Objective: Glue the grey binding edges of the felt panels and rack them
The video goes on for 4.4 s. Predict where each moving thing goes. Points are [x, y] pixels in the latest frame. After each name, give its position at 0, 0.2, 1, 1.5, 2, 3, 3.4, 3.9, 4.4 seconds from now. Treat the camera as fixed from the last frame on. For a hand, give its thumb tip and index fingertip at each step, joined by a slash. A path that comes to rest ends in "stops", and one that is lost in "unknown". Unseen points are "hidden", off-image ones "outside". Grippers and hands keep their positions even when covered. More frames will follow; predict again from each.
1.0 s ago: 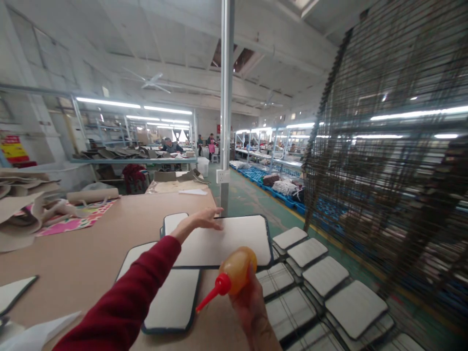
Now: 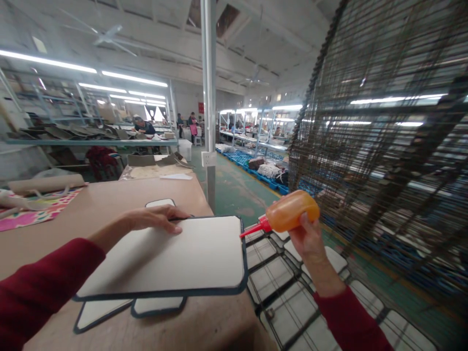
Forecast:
amber glue bottle with red nozzle: [290, 213] [290, 214] [295, 229] [296, 233] [298, 237] [298, 241] [294, 242] [286, 243] [279, 246]
white felt panel with grey binding: [172, 256] [169, 259] [165, 261] [163, 261] [161, 265] [175, 271] [178, 272] [181, 275] [185, 274]
left hand: [181, 234]/[195, 232] [179, 235]/[194, 232] [176, 237]/[195, 232] [173, 238]/[191, 231] [170, 239]/[190, 231] [176, 247]/[191, 234] [179, 252]/[194, 240] [179, 253]/[193, 245] [184, 249]/[195, 245]
right hand: [303, 212]/[298, 196] [303, 214]/[298, 196] [311, 231]/[301, 204] [313, 238]/[304, 209] [314, 243]/[309, 214] [306, 246]/[314, 228] [301, 247]/[310, 228] [294, 248]/[301, 231] [286, 249]/[292, 234]

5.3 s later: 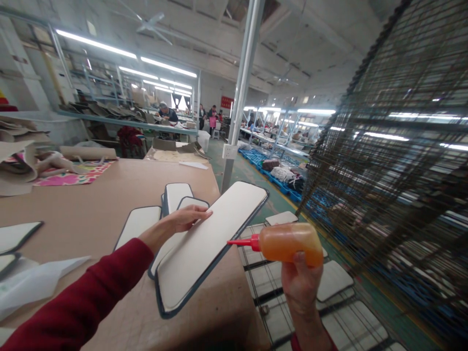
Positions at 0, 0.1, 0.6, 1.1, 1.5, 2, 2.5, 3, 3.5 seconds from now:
amber glue bottle with red nozzle: [288, 244] [287, 244] [281, 246] [275, 249] [271, 252] [264, 255] [282, 207] [262, 238] [285, 230]
white felt panel with grey binding: [211, 240] [212, 240] [217, 230] [219, 224] [218, 220] [215, 215] [217, 229] [221, 225] [234, 231]
left hand: [215, 216]/[216, 219] [215, 214]/[215, 218] [219, 207]/[220, 211] [221, 207]/[218, 208] [220, 202]/[217, 205] [218, 199]/[214, 201] [221, 205]/[218, 208] [222, 206]/[225, 203] [237, 213]/[242, 208]
right hand: [298, 248]/[304, 229] [296, 248]/[302, 228] [289, 251]/[296, 232] [281, 255]/[291, 235] [276, 257]/[288, 237] [270, 262]/[282, 239] [292, 207]/[295, 201] [270, 241]/[281, 226] [291, 233]/[303, 228]

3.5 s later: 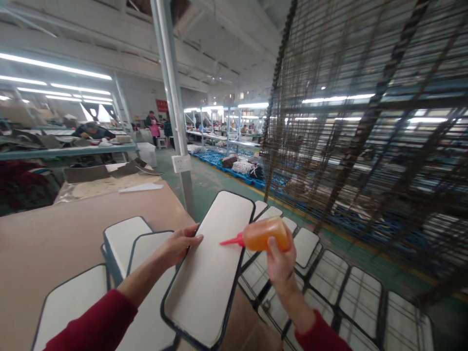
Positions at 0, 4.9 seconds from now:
left hand: [209, 240]/[214, 228] [153, 250]/[139, 237]

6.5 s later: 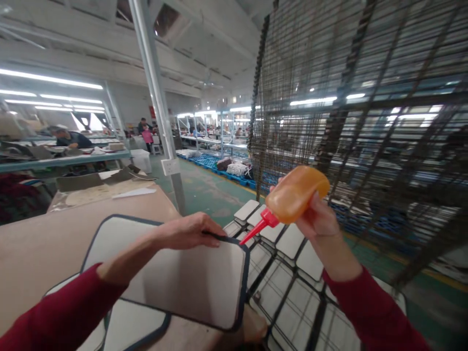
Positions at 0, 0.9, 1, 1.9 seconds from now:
amber glue bottle with red nozzle: [295, 195] [290, 202] [289, 203] [286, 205]
white felt panel with grey binding: [167, 273] [165, 291] [164, 292] [142, 302]
left hand: [223, 247]/[228, 250] [235, 273]/[242, 271] [233, 274]/[239, 272] [211, 255]/[220, 257]
right hand: [313, 191]/[298, 175] [311, 202]/[283, 173] [310, 203]/[282, 174] [304, 201]/[292, 180]

